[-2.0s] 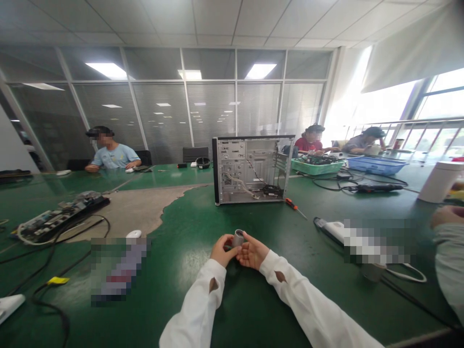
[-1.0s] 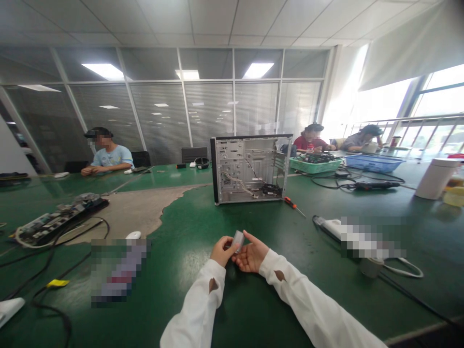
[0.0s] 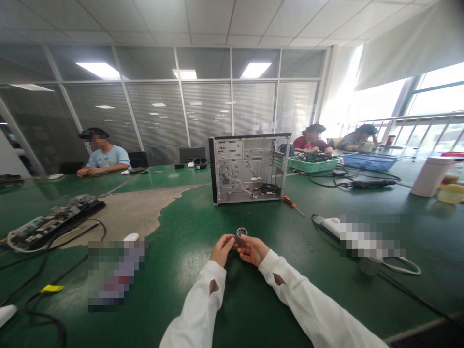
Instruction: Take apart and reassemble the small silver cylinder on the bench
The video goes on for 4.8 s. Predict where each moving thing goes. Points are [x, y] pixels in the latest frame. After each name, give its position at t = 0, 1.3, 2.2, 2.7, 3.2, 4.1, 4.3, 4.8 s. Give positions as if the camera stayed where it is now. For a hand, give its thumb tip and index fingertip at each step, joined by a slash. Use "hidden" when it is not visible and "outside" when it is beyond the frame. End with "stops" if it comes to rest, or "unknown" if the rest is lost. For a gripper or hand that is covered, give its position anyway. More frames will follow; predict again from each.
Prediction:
small silver cylinder: [241, 237] [237, 240] [241, 245] [236, 241] [228, 241] [236, 244] stops
left hand: [235, 239]/[237, 238] [233, 237]/[238, 234] [239, 242]/[239, 240] [243, 250]/[239, 240] [234, 246]/[230, 233] [241, 253]/[238, 241] stops
right hand: [241, 235]/[239, 240] [236, 258]/[239, 230] [244, 232]/[239, 234] [242, 238]/[237, 236] [249, 230]/[247, 226] [240, 242]/[238, 236] [240, 243]/[237, 239] [240, 242]/[239, 240]

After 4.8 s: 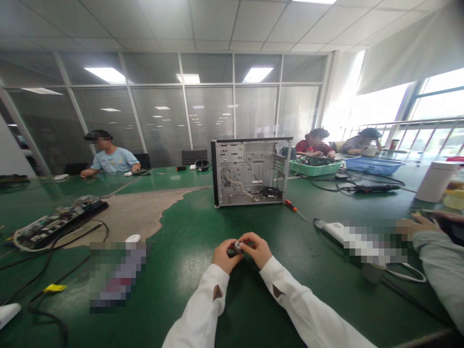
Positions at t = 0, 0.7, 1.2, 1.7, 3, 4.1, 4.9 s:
small silver cylinder: [238, 247] [238, 247] [238, 247] [238, 250] [237, 250] [253, 258] [404, 291]
left hand: [240, 258]/[240, 244] [240, 256]/[238, 243] [240, 256]/[238, 243] [229, 258]/[235, 243] [228, 258]/[235, 247] [234, 259]/[242, 253] [236, 259]/[243, 254]
right hand: [241, 246]/[240, 243] [253, 252]/[249, 251] [257, 244]/[253, 236] [271, 230]/[271, 227] unknown

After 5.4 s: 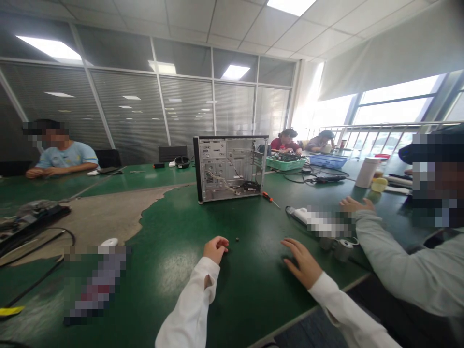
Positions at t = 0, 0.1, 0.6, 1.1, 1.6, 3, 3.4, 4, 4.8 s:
small silver cylinder: [326, 243] [326, 243] [326, 243] [326, 243] [326, 243] [253, 238] [217, 240] [214, 237] [219, 241]
left hand: [222, 249]/[228, 244] [221, 248]/[227, 244] [221, 248]/[227, 243] [220, 249]/[227, 244] [221, 249]/[227, 244] [217, 247]/[222, 241] [218, 251]/[217, 233] stops
right hand: [289, 258]/[283, 242] [264, 254]/[257, 238] [263, 251]/[253, 252] [344, 245]/[345, 239] [344, 246]/[343, 244] [253, 244]/[247, 235] [225, 247]/[218, 224] [232, 245]/[222, 226] [226, 255]/[217, 231]

